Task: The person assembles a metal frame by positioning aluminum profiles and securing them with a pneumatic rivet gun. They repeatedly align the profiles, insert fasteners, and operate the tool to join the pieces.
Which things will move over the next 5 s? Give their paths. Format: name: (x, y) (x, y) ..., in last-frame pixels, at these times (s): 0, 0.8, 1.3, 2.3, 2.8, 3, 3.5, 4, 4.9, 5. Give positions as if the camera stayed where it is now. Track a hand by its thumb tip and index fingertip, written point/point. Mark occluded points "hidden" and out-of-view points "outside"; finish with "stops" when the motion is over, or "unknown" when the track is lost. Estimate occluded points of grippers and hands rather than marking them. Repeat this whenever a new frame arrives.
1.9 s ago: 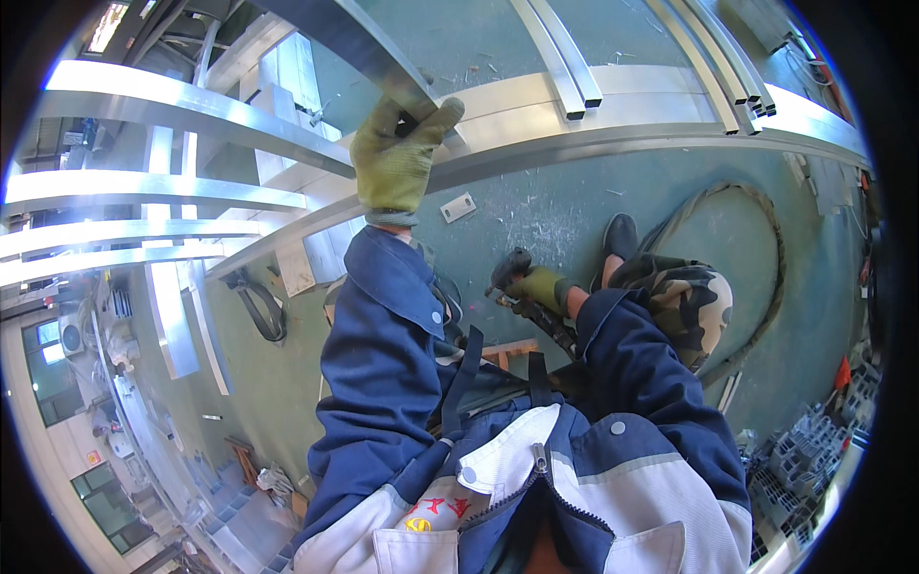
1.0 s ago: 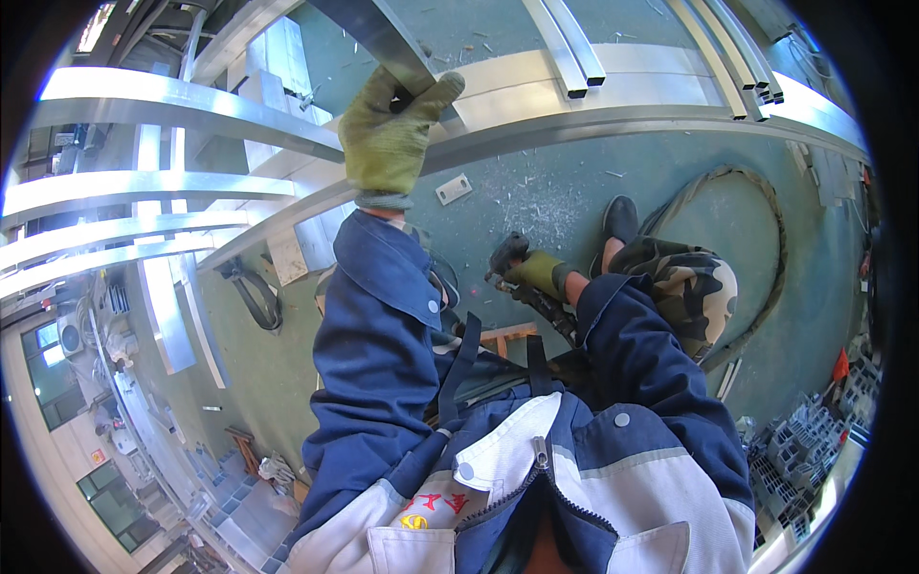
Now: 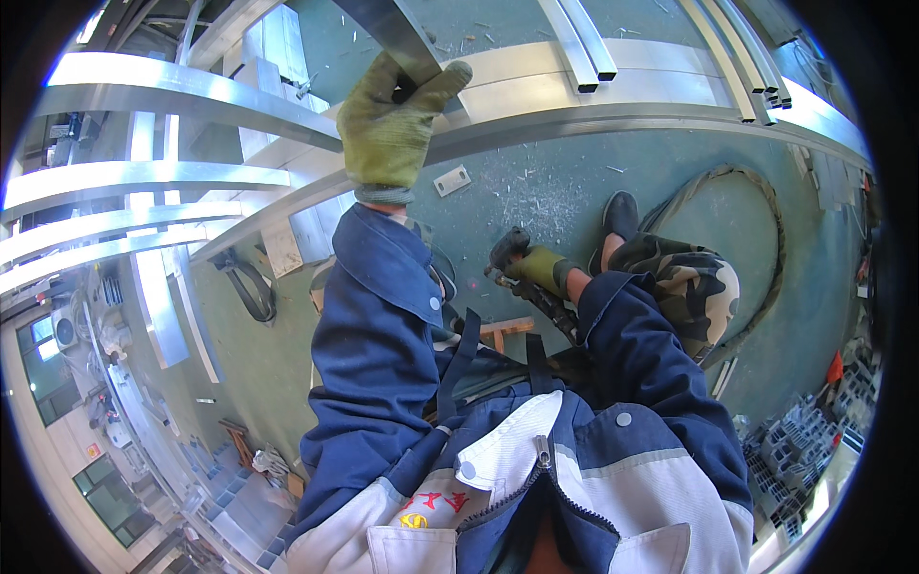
handheld welding gun: (508, 251) (513, 240) (585, 224) (612, 130) (608, 131) (605, 132) (599, 131) (598, 136) (605, 157) (605, 159)
square aluminum tube: (393, 29) (413, 34) (362, 13) outside outside outside outside (378, 8) (392, 15) (394, 13)
right hand: (506, 274)/(507, 272) (509, 254)/(510, 261) (587, 243)/(566, 235) (621, 144)/(585, 159) (612, 149)/(584, 160) (605, 151)/(578, 158) (594, 156)/(567, 153) (591, 162)/(567, 154) (595, 183)/(572, 167) (597, 189)/(574, 168)

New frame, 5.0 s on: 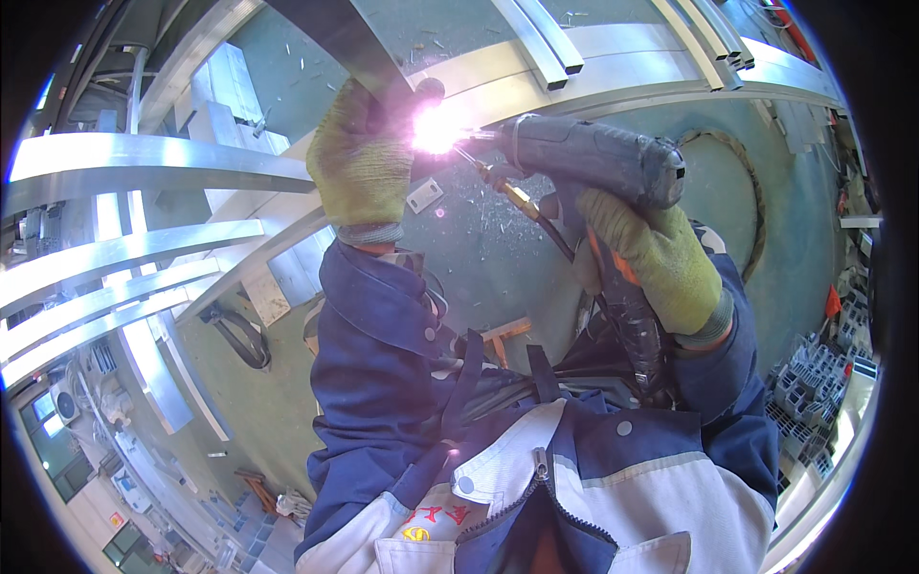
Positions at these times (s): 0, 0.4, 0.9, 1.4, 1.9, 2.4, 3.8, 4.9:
handheld welding gun: (592, 162) (594, 173) (576, 182) (551, 184) (536, 188) (520, 194) (545, 232) (387, 237)
square aluminum tube: (345, 36) (387, 29) (384, 79) (398, 95) (401, 112) (399, 114) (393, 94) (389, 67)
left hand: (429, 96)/(402, 68) (443, 88)/(421, 81) outside outside outside outside outside outside
right hand: (589, 196)/(559, 175) (589, 208)/(565, 200) (573, 228)/(550, 208) (536, 246)/(532, 207) (528, 270)/(516, 233) (507, 252)/(506, 228) (519, 301)/(529, 268) (424, 287)/(427, 202)

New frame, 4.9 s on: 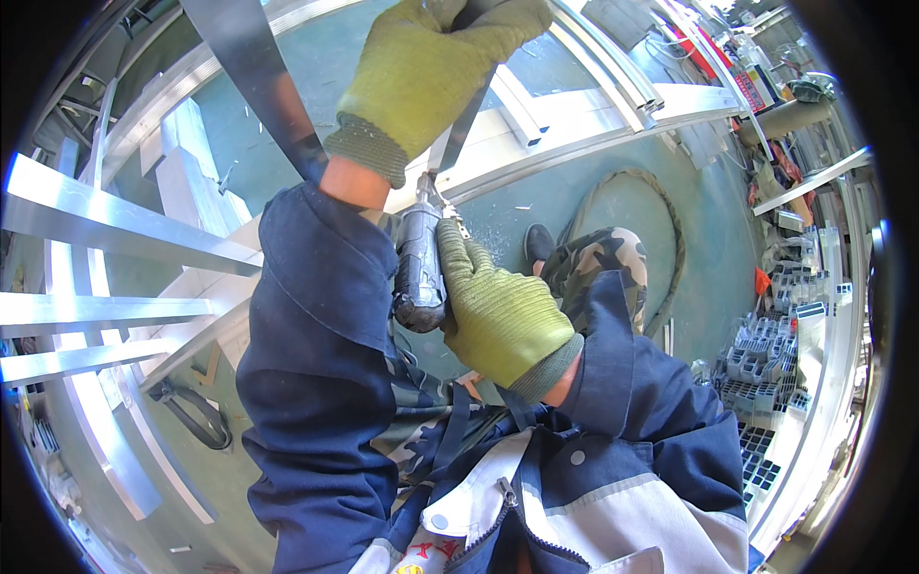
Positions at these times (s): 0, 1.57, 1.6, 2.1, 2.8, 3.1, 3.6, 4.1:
handheld welding gun: (419, 261) (424, 274) (424, 274) (437, 285) (562, 267) (532, 264) (541, 250) (547, 242)
square aluminum tube: (468, 112) (465, 126) (465, 126) (467, 127) (443, 14) stops
small wooden stool: (468, 383) (468, 383) (468, 383) (468, 383) (468, 383) (488, 367) (507, 353) (527, 339)
left hand: (533, 17)/(530, 14) (543, 14)/(535, 13) (542, 13)/(535, 13) (542, 11)/(534, 18) (477, 175)/(468, 152) (503, 382)/(487, 391) (559, 382)/(539, 390) (542, 207)/(540, 213)
right hand: (456, 302)/(454, 229) (460, 324)/(461, 231) (461, 325)/(462, 232) (473, 331)/(474, 248) (555, 301)/(555, 273) (533, 285)/(534, 261) (546, 262)/(544, 247) (546, 254)/(545, 250)

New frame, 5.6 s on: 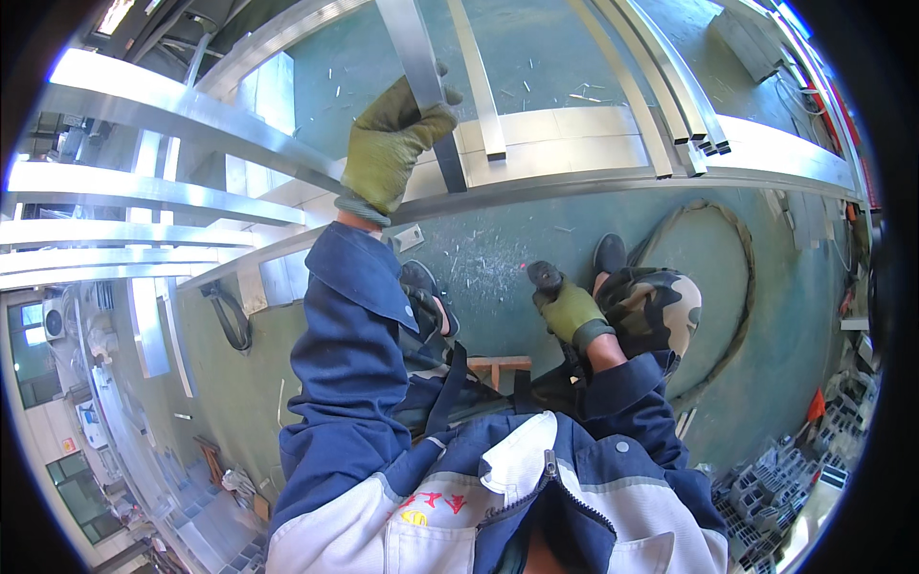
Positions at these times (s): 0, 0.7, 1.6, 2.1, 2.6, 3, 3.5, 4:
square aluminum tube: (421, 72) (412, 78) (411, 87) (420, 92) (416, 91) (420, 94) (422, 98) (431, 107)
left hand: (448, 115)/(437, 70) (455, 136)/(435, 85) (451, 139)/(435, 91) (459, 137)/(437, 86) (450, 141)/(435, 91) (457, 140)/(435, 88) (452, 139)/(437, 90) (458, 139)/(442, 92)

